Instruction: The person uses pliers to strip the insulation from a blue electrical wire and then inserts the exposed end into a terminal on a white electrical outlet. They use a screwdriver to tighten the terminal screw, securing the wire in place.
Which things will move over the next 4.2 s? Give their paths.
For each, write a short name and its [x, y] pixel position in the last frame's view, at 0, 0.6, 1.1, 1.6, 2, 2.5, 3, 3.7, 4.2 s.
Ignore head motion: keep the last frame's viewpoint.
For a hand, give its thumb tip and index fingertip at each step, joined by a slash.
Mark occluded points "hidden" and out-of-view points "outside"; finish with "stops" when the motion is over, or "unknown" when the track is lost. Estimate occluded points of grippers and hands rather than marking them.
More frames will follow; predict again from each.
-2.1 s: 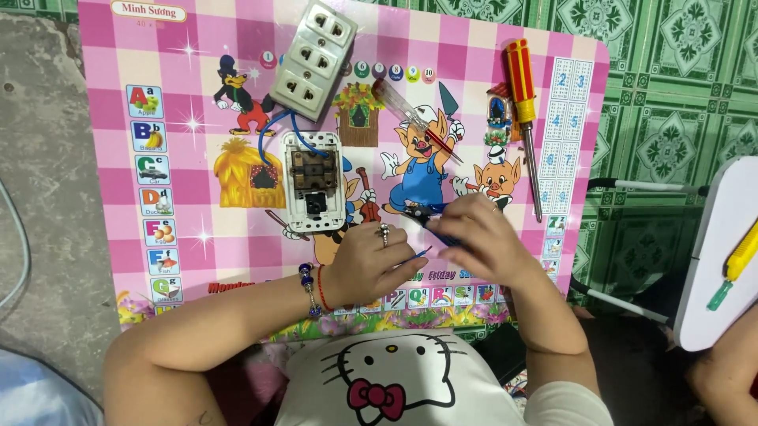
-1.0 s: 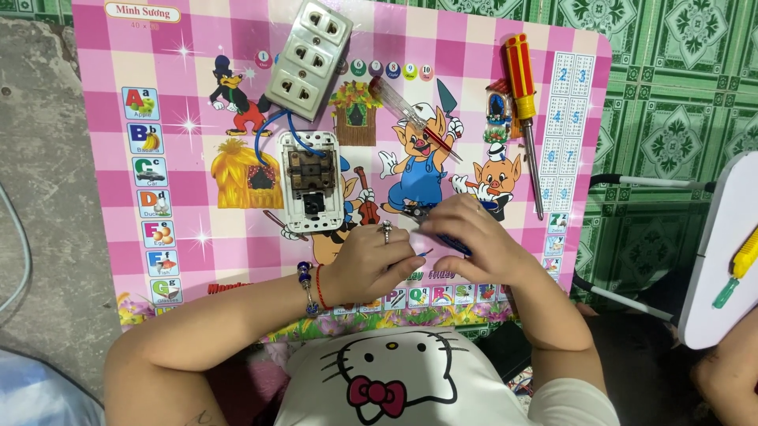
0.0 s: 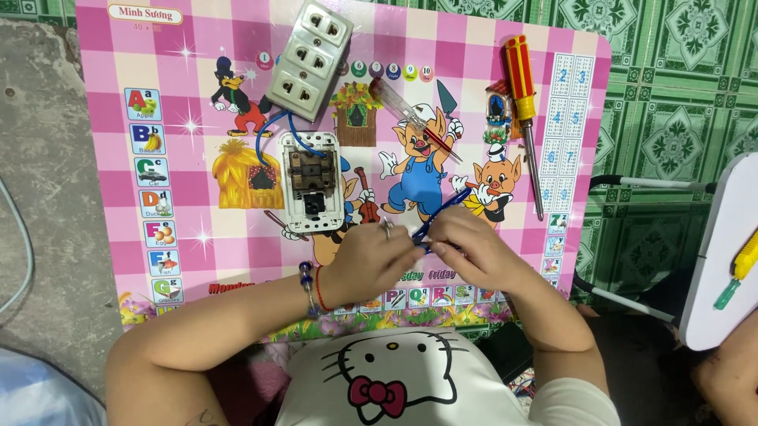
blue-handled cutting pliers: [441, 220] [439, 224] [450, 180] [607, 108] [555, 92] [555, 101] stops
short blue wire: [420, 250] [414, 235] [415, 235] [418, 233] [404, 205] [401, 201] [408, 212] [405, 207] [408, 217]
left hand: [421, 251]/[407, 262] [410, 231]/[400, 254] [410, 235]/[399, 258] [410, 237]/[398, 256] [399, 203]/[392, 236] [397, 198]/[386, 234] [404, 207]/[397, 240] [402, 206]/[389, 237] [405, 213]/[386, 242]
right hand: [437, 243]/[435, 253] [437, 239]/[435, 213] [456, 209]/[446, 205] [607, 124]/[607, 114] [549, 121]/[548, 113] [417, 221]/[415, 195] [419, 219]/[415, 207] [426, 203]/[417, 205] [412, 217]/[414, 216]

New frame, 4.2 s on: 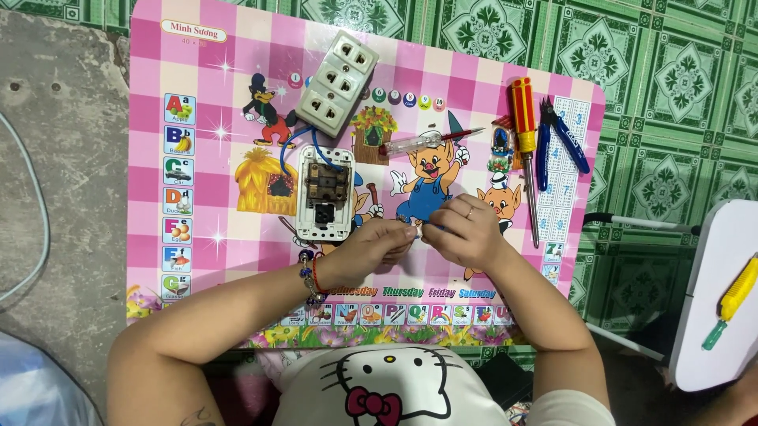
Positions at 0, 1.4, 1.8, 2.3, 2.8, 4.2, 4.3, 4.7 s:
short blue wire: [415, 232] [416, 244] [416, 238] [418, 246] [418, 239] [394, 210] stops
left hand: [412, 228]/[392, 254] [417, 246]/[399, 265] [412, 239]/[393, 265] [416, 244]/[398, 269] [418, 243]/[401, 262] [407, 219]/[413, 218] stops
right hand: [419, 231]/[421, 231] [425, 236]/[434, 255] [429, 243]/[423, 229] [427, 241]/[428, 255] [434, 227]/[441, 247] [421, 221]/[424, 215] [424, 218]/[424, 217] [419, 227]/[420, 233]

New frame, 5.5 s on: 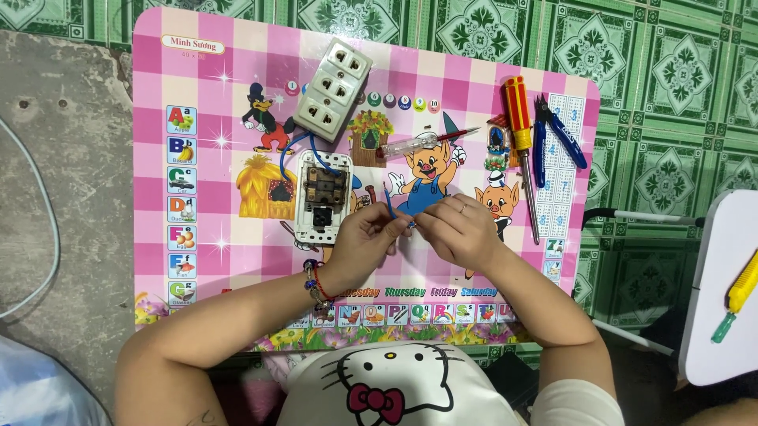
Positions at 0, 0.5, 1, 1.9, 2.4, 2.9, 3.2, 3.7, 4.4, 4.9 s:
right hand: [421, 219]/[415, 221] [422, 225]/[422, 240] [420, 221]/[413, 222] [426, 224]/[419, 230] [425, 223]/[418, 227] [425, 230]/[427, 250] [417, 235]/[415, 225] [423, 232]/[428, 251] [415, 231]/[417, 220] [419, 230]/[412, 242]

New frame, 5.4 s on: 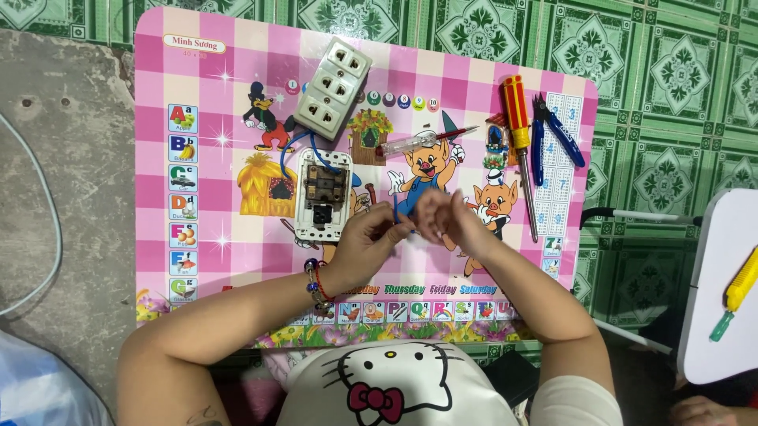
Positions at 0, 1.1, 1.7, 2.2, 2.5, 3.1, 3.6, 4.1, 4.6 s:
short blue wire: [396, 212] [423, 206] [426, 181] [406, 205] [406, 203] [406, 207] [398, 204] [394, 202] [383, 197]
white outlet with exposed terminals: [323, 195] [330, 190] [377, 191] [386, 195] [386, 195] [385, 196] [385, 195] [386, 196] [385, 211]
white three-socket power strip: [333, 88] [333, 88] [349, 94] stops
left hand: [409, 224]/[412, 232] [401, 245]/[397, 215] [378, 242]/[368, 220] [386, 243]/[370, 226] [384, 242]/[370, 226] [384, 242]/[370, 227] [385, 240]/[369, 230] [386, 244]/[374, 232] [384, 256]/[376, 237]
right hand: [458, 193]/[417, 220] [428, 211]/[427, 208] [438, 185]/[434, 181] [415, 204]/[409, 200] [419, 198]/[412, 195] [420, 203]/[412, 200] [408, 205]/[402, 208] [409, 201]/[399, 193] [414, 233]/[409, 231]

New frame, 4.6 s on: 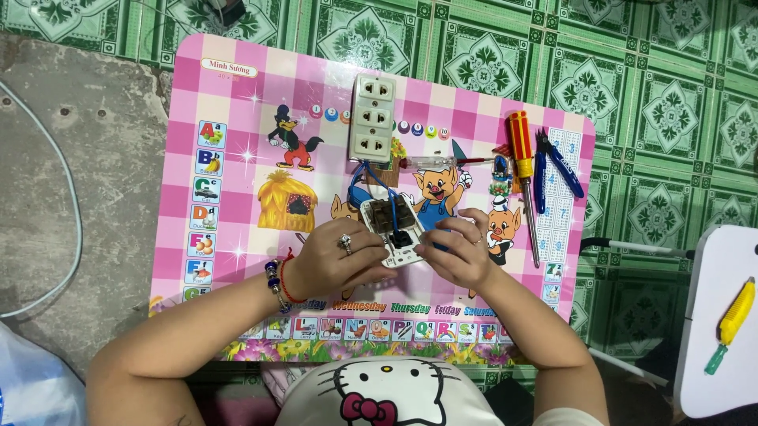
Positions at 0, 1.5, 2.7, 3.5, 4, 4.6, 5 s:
short blue wire: [394, 217] [413, 217] [418, 225] [406, 224] [402, 226] [405, 222] [408, 220]
white outlet with exposed terminals: [393, 230] [398, 239] [400, 246] [392, 252] [385, 253] [386, 245] [389, 245]
left hand: [394, 272]/[387, 254] [376, 251]/[406, 233] [385, 263]/[408, 239] [389, 268]/[404, 235] [390, 268]/[402, 236] [393, 263]/[406, 228] [394, 264]/[405, 230]
right hand: [421, 252]/[417, 249] [542, 187]/[539, 181] [506, 228]/[514, 223] [400, 253]/[401, 255] [404, 254]/[404, 257] [403, 247]/[402, 246] [406, 243]/[401, 246]

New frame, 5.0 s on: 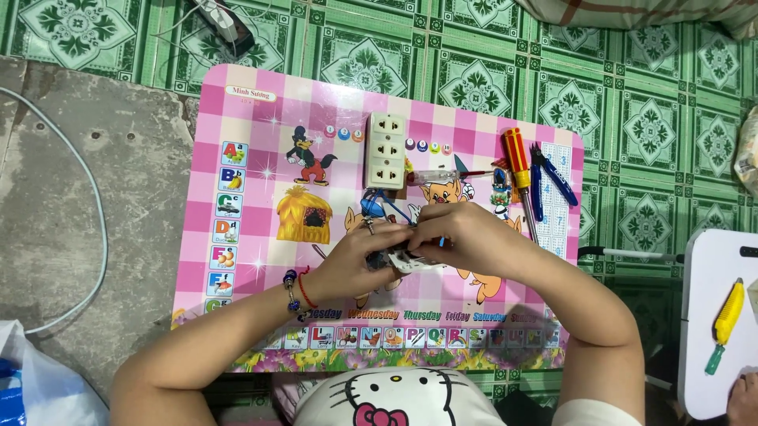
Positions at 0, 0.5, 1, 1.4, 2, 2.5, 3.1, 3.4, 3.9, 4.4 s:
clear and red tester screwdriver: [449, 175] [449, 175] [449, 175] [449, 175] [454, 161] [563, 235] [474, 292] [473, 290] [467, 291] [463, 286]
right hand: [420, 248]/[415, 250] [447, 242]/[440, 239] [578, 197]/[583, 189] [537, 204]/[541, 171] [450, 175]/[447, 161] [538, 239]/[556, 223] [461, 298]/[458, 292] [460, 295]/[457, 291] [448, 293]/[447, 288] [437, 286]/[448, 275]

